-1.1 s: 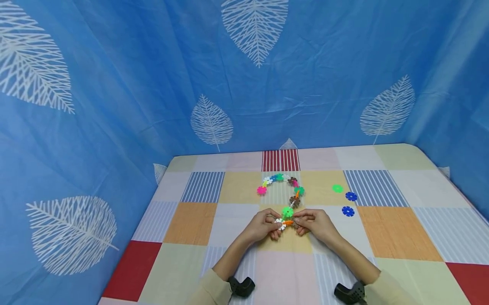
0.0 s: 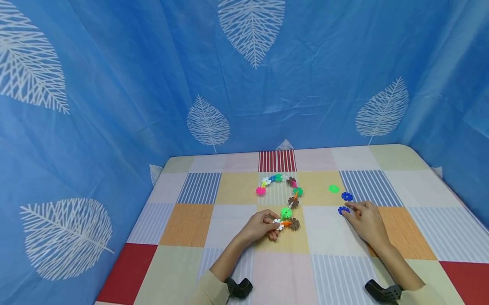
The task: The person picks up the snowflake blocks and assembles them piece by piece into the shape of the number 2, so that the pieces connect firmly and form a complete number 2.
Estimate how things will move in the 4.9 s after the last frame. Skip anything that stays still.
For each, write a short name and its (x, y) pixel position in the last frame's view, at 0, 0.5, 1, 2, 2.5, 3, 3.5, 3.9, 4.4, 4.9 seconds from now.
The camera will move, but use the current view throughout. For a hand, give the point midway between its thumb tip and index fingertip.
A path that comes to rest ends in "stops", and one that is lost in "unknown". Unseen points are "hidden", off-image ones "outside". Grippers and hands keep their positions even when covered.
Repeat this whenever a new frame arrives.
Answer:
blue snowflake block: (344, 210) (345, 209) (345, 209) (328, 214) (304, 219) (301, 221) stops
right hand: (348, 210) (348, 209) (348, 209) (331, 215) (305, 220) (302, 224) stops

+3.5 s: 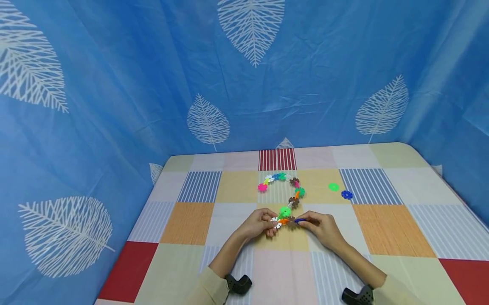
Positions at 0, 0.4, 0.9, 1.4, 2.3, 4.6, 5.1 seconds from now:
light green snowflake block: (334, 186) (334, 186) (334, 186) (334, 186) (334, 187) (308, 220) (308, 221)
left hand: (280, 222) (281, 225) (281, 220) (281, 221) (304, 221) stops
right hand: (300, 223) (301, 224) (303, 220) (303, 223) (338, 187) (314, 209) (340, 200)

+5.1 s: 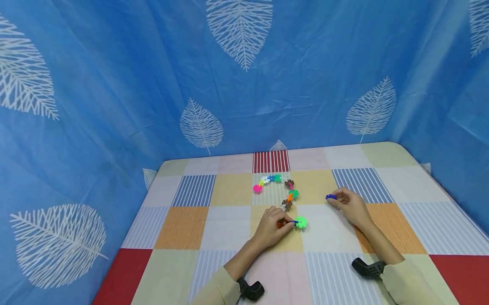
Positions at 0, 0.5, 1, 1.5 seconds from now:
blue snowflake block: (332, 197) (310, 218) (308, 221) hidden
right hand: (332, 200) (311, 221) (310, 225) unknown

